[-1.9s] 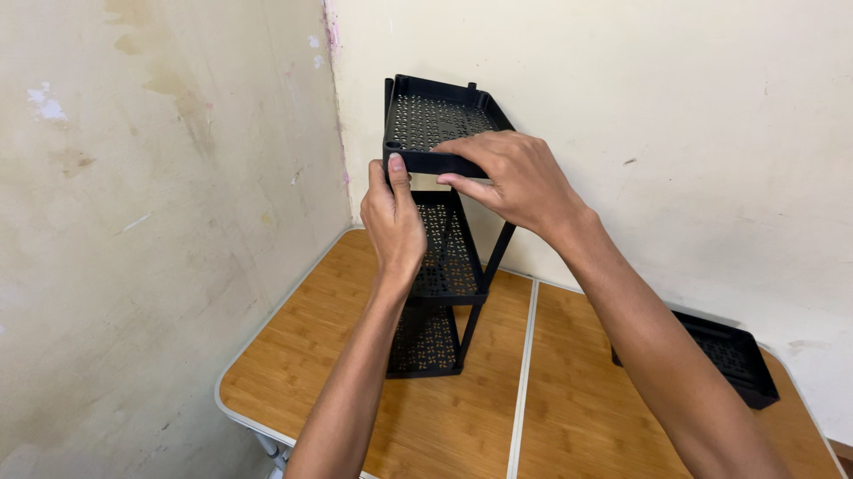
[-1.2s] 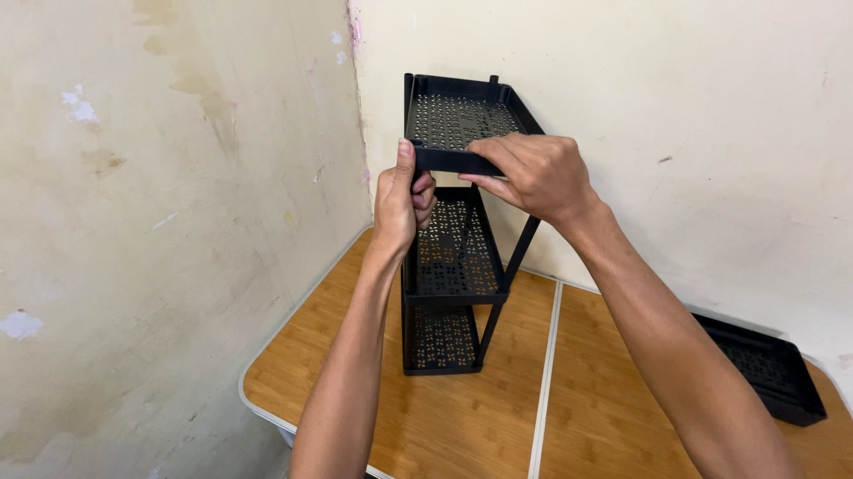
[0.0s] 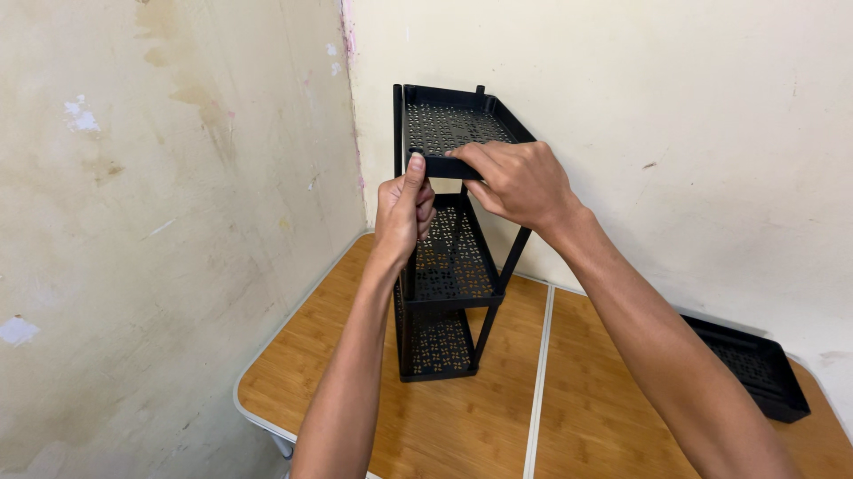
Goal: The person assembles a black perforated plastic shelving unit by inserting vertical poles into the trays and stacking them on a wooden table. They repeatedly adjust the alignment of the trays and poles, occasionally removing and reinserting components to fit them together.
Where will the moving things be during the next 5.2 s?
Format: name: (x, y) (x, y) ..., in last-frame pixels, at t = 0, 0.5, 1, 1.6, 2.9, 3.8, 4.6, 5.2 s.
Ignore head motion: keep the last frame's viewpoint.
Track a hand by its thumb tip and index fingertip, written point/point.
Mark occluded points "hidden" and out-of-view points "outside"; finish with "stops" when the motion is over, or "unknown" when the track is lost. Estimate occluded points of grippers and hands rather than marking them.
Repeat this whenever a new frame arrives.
black perforated plastic tray: (460, 130) (465, 125) (463, 133) (466, 140) (471, 76) (523, 105) (734, 221) (756, 290)
black two-tier rack with poles: (450, 262) (453, 260) (453, 263) (455, 263) (456, 260) (425, 303) stops
left hand: (411, 160)/(411, 208) (419, 154)/(437, 185) (418, 155)/(426, 206) (421, 151)/(422, 204) (431, 164)/(439, 194) (416, 149)/(409, 103) (689, 252)/(739, 246) (731, 278)/(738, 259)
right hand: (468, 177)/(457, 157) (468, 175)/(458, 154) (473, 175)/(463, 159) (474, 175)/(467, 159) (505, 132)/(500, 120) (571, 165)/(569, 166) outside outside

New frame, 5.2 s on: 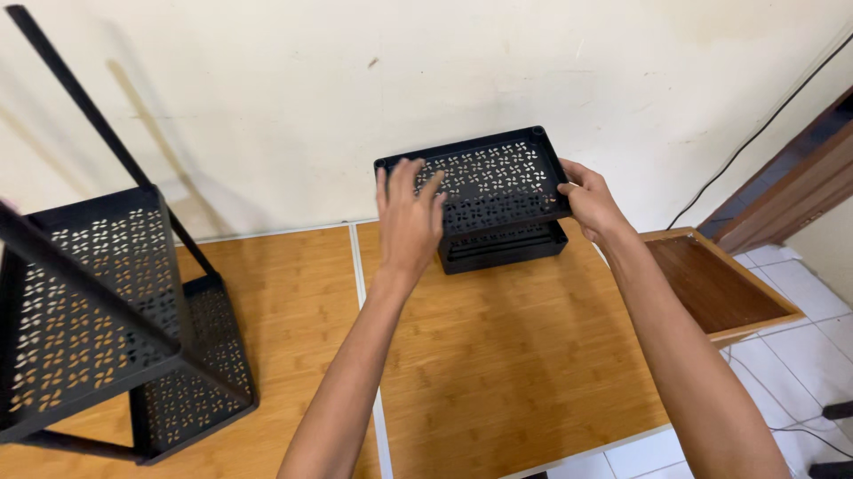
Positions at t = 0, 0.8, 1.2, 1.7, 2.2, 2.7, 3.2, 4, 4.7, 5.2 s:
black perforated plastic tray: (477, 181) (499, 214) (497, 221) (496, 225) (490, 230) (481, 216) stops
black two-tier rack with poles: (113, 319) (113, 319) (113, 319) (113, 319) (113, 319) (113, 319) (113, 319) (131, 277) (191, 266) (189, 267)
left hand: (440, 193)/(437, 171) (444, 218)/(435, 201) (444, 224)/(433, 205) (445, 234)/(433, 205) (441, 237)/(423, 214) (348, 193)/(345, 154) (12, 255)/outside outside outside outside
right hand: (561, 184)/(552, 161) (561, 206)/(557, 193) (556, 213)/(555, 206) (553, 216)/(551, 208) (540, 213)/(547, 201) (438, 160)/(429, 131) (189, 201)/(145, 151) (123, 325)/(130, 304) (168, 272)/(163, 246) (160, 274)/(160, 247)

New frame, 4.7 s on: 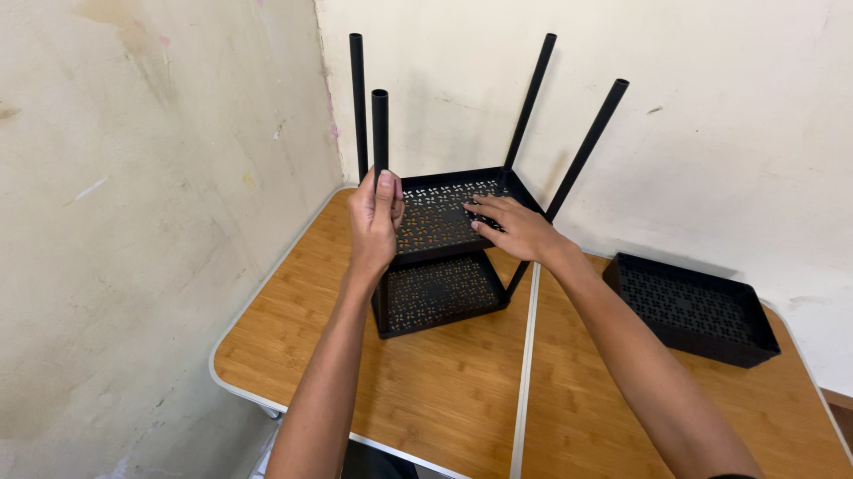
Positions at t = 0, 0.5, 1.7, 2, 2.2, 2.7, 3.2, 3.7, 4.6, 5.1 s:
black two-tier rack with poles: (446, 229) (446, 230) (437, 223) (435, 219) (433, 218) (432, 221) (444, 210) (449, 216) (443, 215) (440, 213)
left hand: (385, 172)/(399, 200) (383, 176)/(399, 200) (379, 225)/(377, 185) (372, 219)/(363, 194) (373, 219)/(363, 193) (372, 227)/(369, 202) (379, 200)/(369, 184) (390, 171)/(382, 215) (382, 181)/(381, 194) (380, 221)/(381, 194)
right hand: (474, 225)/(469, 206) (470, 224)/(469, 206) (469, 219)/(461, 206) (469, 216)/(463, 204) (470, 216)/(464, 203) (467, 215)/(464, 205) (576, 166)/(589, 161) (577, 153)/(569, 192) (560, 158)/(557, 192) (557, 157)/(554, 189)

